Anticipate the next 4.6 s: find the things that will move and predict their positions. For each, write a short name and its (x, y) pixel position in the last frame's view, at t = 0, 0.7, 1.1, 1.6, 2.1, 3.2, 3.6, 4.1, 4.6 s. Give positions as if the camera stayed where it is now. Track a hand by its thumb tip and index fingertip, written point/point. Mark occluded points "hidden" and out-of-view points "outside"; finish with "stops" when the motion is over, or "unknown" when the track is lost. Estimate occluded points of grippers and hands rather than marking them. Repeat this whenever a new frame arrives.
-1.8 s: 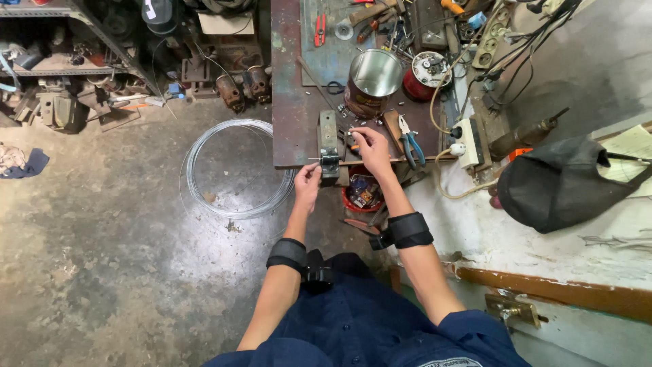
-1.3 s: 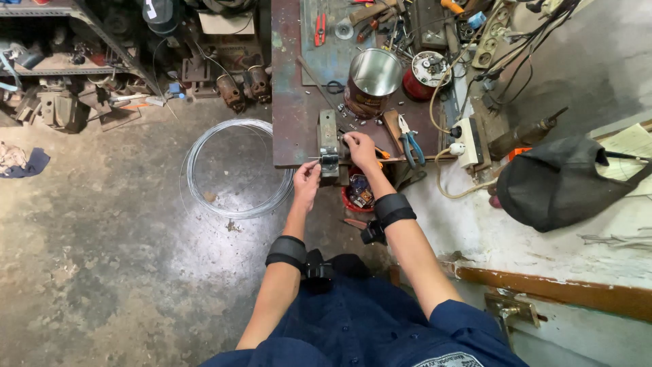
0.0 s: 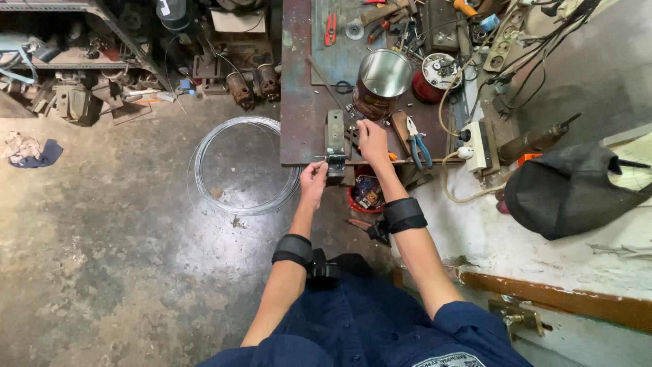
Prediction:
metal crank handle: (352, 141) (352, 162) (356, 174) (359, 163) (351, 144) (352, 143) (353, 145) (356, 175) (356, 141)
right hand: (358, 121)/(361, 127) (354, 159)/(354, 161) (363, 179)/(365, 188) (367, 165)/(368, 167) (354, 131)/(355, 131) (357, 130)/(355, 132) (357, 137)/(358, 132) (365, 187)/(365, 189) (363, 126)/(365, 129)

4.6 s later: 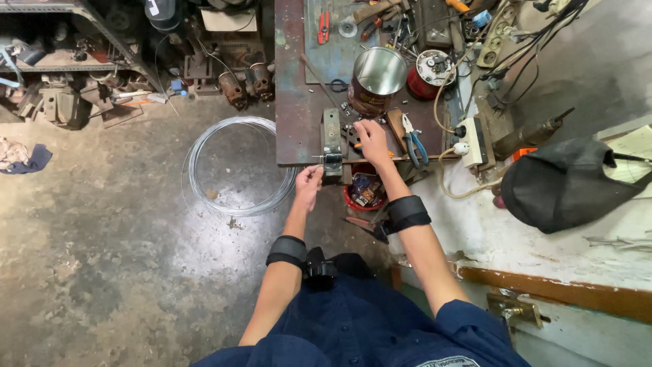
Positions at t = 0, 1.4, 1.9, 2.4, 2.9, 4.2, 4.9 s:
metal crank handle: (348, 142) (347, 152) (355, 165) (349, 140) (350, 173) (347, 173) (351, 141)
right hand: (355, 126)/(357, 129) (349, 146)/(351, 147) (363, 166)/(364, 173) (355, 122)/(356, 129) (356, 174)/(355, 179) (353, 173)/(354, 182) (360, 119)/(361, 127)

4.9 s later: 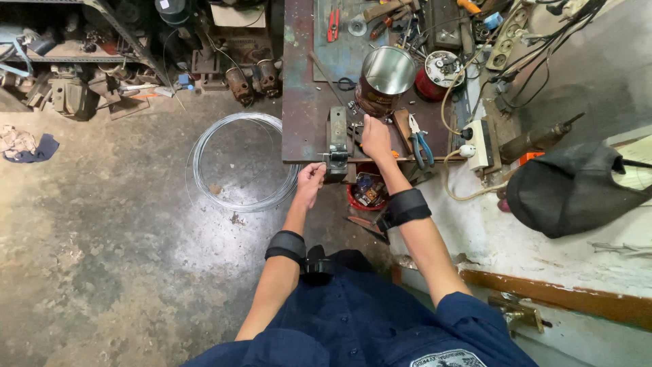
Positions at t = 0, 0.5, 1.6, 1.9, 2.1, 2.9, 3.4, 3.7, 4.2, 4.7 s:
metal crank handle: (356, 138) (354, 171) (355, 171) (360, 148) (359, 135) (353, 172) (358, 144) (354, 138) (353, 172) (357, 137)
right hand: (365, 116)/(367, 125) (362, 176)/(363, 185) (365, 176)/(364, 180) (370, 138)/(373, 150) (368, 114)/(369, 126) (363, 175)/(361, 181) (370, 126)/(371, 139) (362, 115)/(363, 127) (363, 173)/(365, 186) (367, 112)/(367, 127)

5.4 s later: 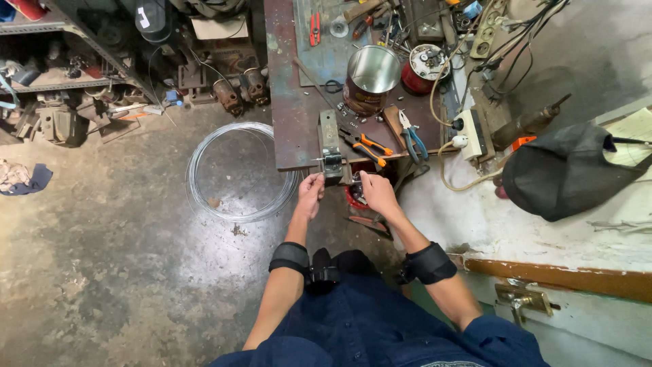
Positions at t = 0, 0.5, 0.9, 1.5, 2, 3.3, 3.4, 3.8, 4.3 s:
metal crank handle: (351, 172) (344, 143) (347, 174) (347, 139) (343, 158) (342, 156) (343, 168) (350, 168) (342, 143)
right hand: (362, 171)/(364, 186) (347, 124)/(352, 130) (352, 175)/(355, 182) (353, 116)/(354, 128) (343, 152)/(348, 159) (342, 148)/(346, 155) (344, 165)/(348, 169) (358, 173)/(359, 173) (346, 132)/(346, 131)

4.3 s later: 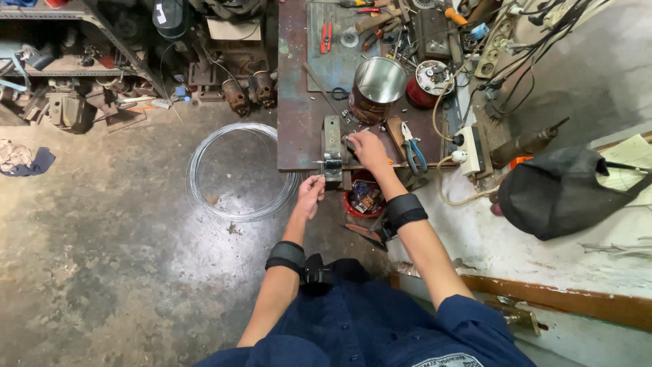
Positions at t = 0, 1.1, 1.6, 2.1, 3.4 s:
metal crank handle: (346, 149) (350, 147) (347, 179) (353, 154) (350, 147)
right hand: (350, 139)/(351, 137) (356, 134)/(357, 130) (353, 192)/(355, 184) (362, 148)/(362, 142) (355, 136)/(356, 133)

